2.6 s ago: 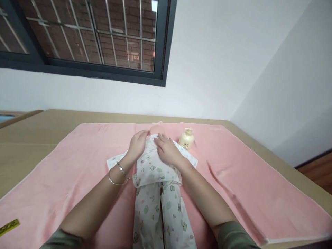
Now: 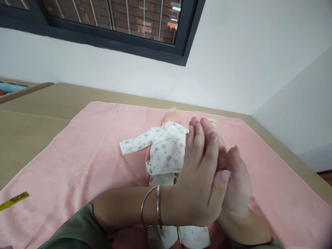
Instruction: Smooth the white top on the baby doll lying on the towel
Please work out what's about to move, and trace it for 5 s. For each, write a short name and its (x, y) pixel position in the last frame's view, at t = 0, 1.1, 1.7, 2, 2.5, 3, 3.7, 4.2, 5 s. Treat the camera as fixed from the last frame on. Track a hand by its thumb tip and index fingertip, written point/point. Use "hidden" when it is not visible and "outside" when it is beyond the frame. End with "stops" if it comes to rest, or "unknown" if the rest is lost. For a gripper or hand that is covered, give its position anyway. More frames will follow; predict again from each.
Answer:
left hand: (180, 148)/(193, 134) (194, 175)/(199, 116) (165, 123)/(168, 123) (165, 124)/(169, 126) (165, 124)/(169, 127) (167, 127)/(169, 125) (172, 135)/(169, 127) (172, 132)/(168, 128) (171, 133)/(166, 130)
right hand: (227, 150)/(203, 115) (180, 206)/(197, 158) (169, 137)/(164, 129) (172, 133)/(171, 125) (175, 133)/(178, 125) (176, 132)/(177, 125) (183, 126)/(183, 119) (176, 133)/(178, 130) (177, 133)/(177, 130)

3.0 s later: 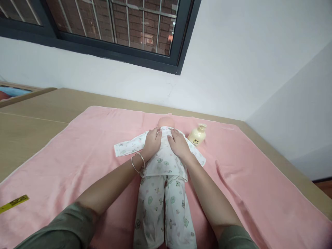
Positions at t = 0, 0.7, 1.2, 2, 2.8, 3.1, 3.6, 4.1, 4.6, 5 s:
left hand: (160, 130)/(163, 129) (165, 138)/(162, 131) (165, 136)/(161, 132) (164, 137)/(159, 134) (166, 140)/(161, 135) (163, 135)/(160, 136) (165, 140)/(164, 134) (163, 134)/(163, 134) (164, 137)/(163, 136) (165, 137)/(161, 135)
right hand: (169, 135)/(171, 129) (176, 130)/(176, 123) (168, 137)/(171, 134) (169, 136)/(171, 134) (171, 134)/(171, 131) (166, 140)/(168, 134) (170, 136)/(167, 132) (169, 136)/(168, 130) (169, 136)/(170, 132) (169, 136)/(170, 133)

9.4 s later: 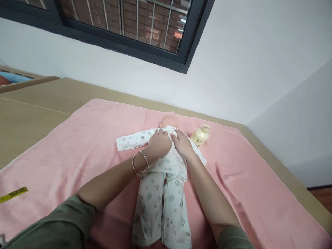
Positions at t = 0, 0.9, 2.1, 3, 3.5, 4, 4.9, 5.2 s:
baby doll in white printed pajamas: (166, 162) (164, 160) (166, 161) (163, 161) (166, 163) (164, 160) (160, 159) (160, 159)
right hand: (172, 133)/(175, 129) (170, 134)/(173, 129) (172, 134)/(173, 131) (172, 137)/(173, 136) (173, 134)/(174, 131) (171, 135)/(172, 132) (164, 138)/(163, 131) (164, 139)/(163, 131)

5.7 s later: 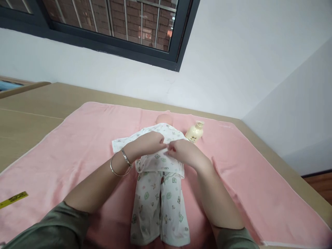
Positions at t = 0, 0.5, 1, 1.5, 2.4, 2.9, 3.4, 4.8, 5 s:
baby doll in white printed pajamas: (160, 158) (163, 158) (167, 158) (163, 162) stops
left hand: (165, 145)/(158, 148) (154, 169)/(149, 164) (166, 168)/(163, 167) (183, 111)/(187, 119) (168, 115)/(179, 121) (157, 111)/(168, 115) (158, 111)/(177, 112) (154, 133)/(157, 115) (175, 162)/(180, 148)
right hand: (168, 150)/(171, 153) (174, 168)/(178, 169) (177, 164)/(180, 163) (209, 127)/(207, 119) (198, 128)/(198, 120) (188, 127)/(192, 125) (149, 147)/(163, 116) (141, 182)/(171, 129) (162, 158)/(169, 115)

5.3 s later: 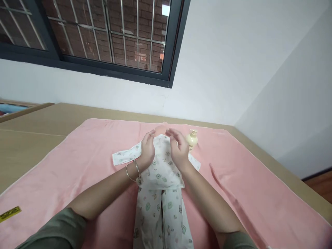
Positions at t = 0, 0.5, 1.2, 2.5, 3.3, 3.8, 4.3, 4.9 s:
baby doll in white printed pajamas: (161, 169) (160, 170) (160, 172) (155, 166) (157, 168) (155, 169) (154, 169) (157, 167)
left hand: (153, 134)/(156, 131) (152, 139)/(156, 137) (156, 141)/(157, 137) (153, 139)/(156, 137) (152, 139)/(155, 135) (153, 140)/(156, 136) (156, 141)/(158, 135) (156, 138)/(156, 135)
right hand: (172, 134)/(168, 126) (156, 149)/(154, 141) (158, 150)/(158, 140) (157, 145)/(155, 139) (159, 142)/(162, 135) (157, 147)/(159, 138) (157, 148)/(159, 138) (163, 141)/(164, 137)

